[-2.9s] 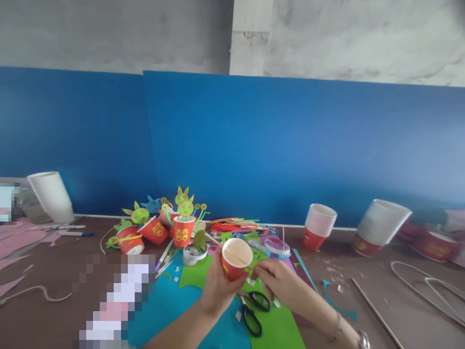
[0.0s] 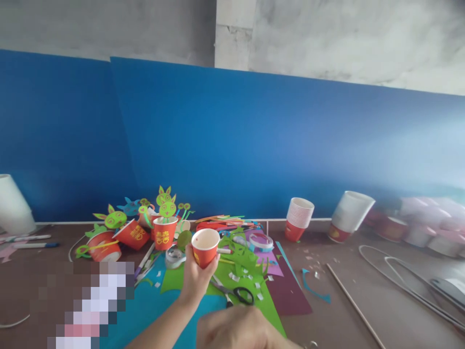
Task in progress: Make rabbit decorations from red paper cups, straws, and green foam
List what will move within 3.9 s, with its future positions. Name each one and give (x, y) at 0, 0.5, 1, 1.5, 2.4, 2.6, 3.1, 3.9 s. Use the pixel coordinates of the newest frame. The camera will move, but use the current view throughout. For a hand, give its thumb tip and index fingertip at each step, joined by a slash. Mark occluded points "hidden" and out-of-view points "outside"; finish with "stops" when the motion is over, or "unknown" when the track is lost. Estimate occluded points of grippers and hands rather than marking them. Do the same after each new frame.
wooden stick: hidden hidden (188, 228) (226, 246) hidden hidden hidden hidden
black-handled scissors: (229, 293) (229, 293) (229, 293) (229, 293) (223, 279) (220, 282) stops
left hand: (218, 254)/(204, 246) (217, 255)/(205, 242) (208, 247)/(210, 247) (199, 239)/(208, 245) (196, 239)/(209, 247) (198, 239)/(209, 247) stops

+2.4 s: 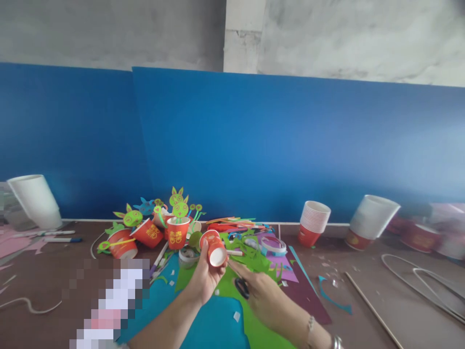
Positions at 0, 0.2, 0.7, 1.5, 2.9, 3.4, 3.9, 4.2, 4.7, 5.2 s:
black-handled scissors: (238, 281) (235, 284) (235, 284) (234, 286) (232, 288) (233, 286) (245, 271) (246, 272) (242, 286) (237, 300)
right hand: (246, 287)/(227, 261) (239, 289)/(225, 262) (241, 287)/(227, 261) (244, 294)/(227, 264) (240, 290)/(226, 267) (244, 289)/(227, 263) (234, 270)/(225, 267) (235, 266)/(225, 266) unknown

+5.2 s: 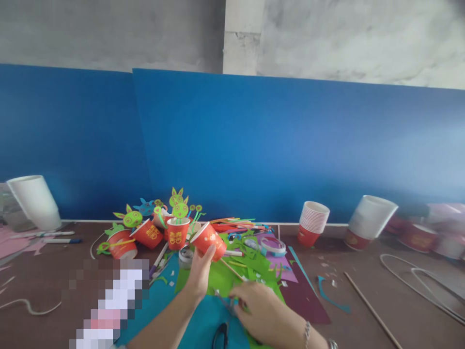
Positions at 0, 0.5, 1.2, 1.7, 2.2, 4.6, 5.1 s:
red paper cup: (209, 242) (220, 252) (237, 266) (238, 270) (240, 271) (202, 232) (225, 252)
wooden stick: (235, 272) (238, 245) (293, 269) (278, 279) (275, 282) (258, 282) (277, 208)
black-handled scissors: (238, 299) (233, 314) stops
left hand: (213, 245)/(208, 233) (228, 261)/(215, 239) (240, 280)/(234, 251) (242, 283)/(234, 251) (244, 283)/(236, 253) (198, 224)/(200, 220) (233, 258)/(224, 240)

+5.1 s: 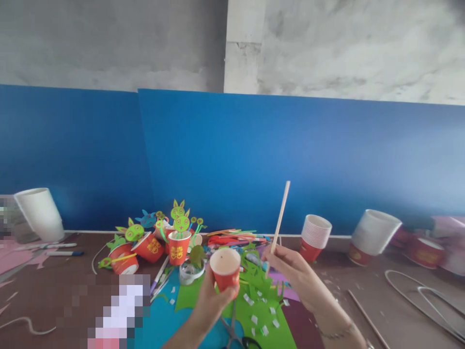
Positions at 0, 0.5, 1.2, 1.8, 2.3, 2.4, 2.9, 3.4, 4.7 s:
red paper cup: (226, 270) (235, 287) (233, 286) (234, 286) (236, 291) (232, 285) (232, 282) (233, 278) (224, 273)
wooden stick: (278, 228) (254, 261) (253, 263) (251, 263) (247, 272) (241, 279) (240, 263) (281, 268) (257, 252)
left hand: (234, 277)/(225, 256) (243, 298)/(234, 270) (241, 297)/(230, 268) (241, 297)/(229, 268) (242, 299)/(234, 269) (241, 295)/(233, 268) (239, 296)/(228, 265) (240, 294)/(232, 267) (231, 281)/(224, 264)
right hand: (265, 252)/(261, 261) (246, 265)/(252, 282) (248, 265)/(258, 285) (249, 265)/(258, 285) (240, 276)/(244, 294) (234, 284)/(239, 293) (242, 277)/(239, 286) (331, 265)/(317, 275) (245, 264)/(246, 269)

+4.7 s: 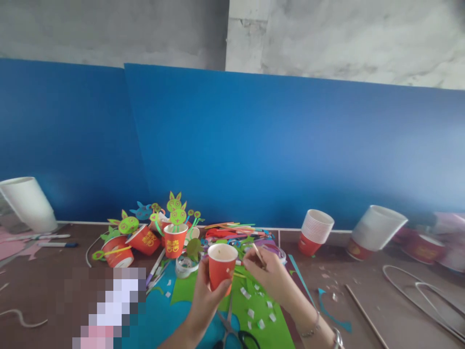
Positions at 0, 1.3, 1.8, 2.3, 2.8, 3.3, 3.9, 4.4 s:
red paper cup: (222, 268) (218, 267) (219, 272) (222, 273) (220, 276) stops
wooden stick: (259, 256) (251, 313) stops
small bunch of colored straws: hidden hidden hidden hidden hidden (231, 227) (237, 243) (236, 242)
left hand: (228, 277)/(221, 259) (225, 277)/(209, 257) (223, 284)/(211, 258) (228, 286)/(213, 257) (218, 269)/(206, 245) (208, 233)/(206, 227) (232, 235)/(231, 237) (224, 231)/(226, 236)
right hand: (244, 260)/(245, 265) (261, 266)/(256, 267) (242, 273)/(231, 269) (240, 291)/(224, 262) (244, 238)/(238, 240) (234, 227)/(235, 226) (230, 242)/(235, 260) (226, 244)/(233, 261)

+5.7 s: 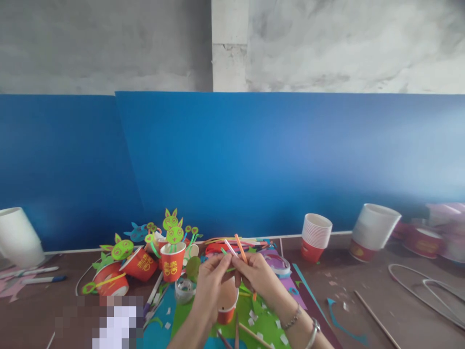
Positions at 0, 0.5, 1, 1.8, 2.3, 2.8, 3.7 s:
left hand: (233, 254)/(236, 262) (229, 251)/(234, 259) (229, 252)/(232, 257) (223, 249)/(226, 253) (228, 253)/(231, 255) stops
right hand: (229, 254)/(235, 282) (229, 258)/(236, 278) (230, 261)/(238, 284) (228, 258)/(238, 281) (229, 261)/(243, 275) stops

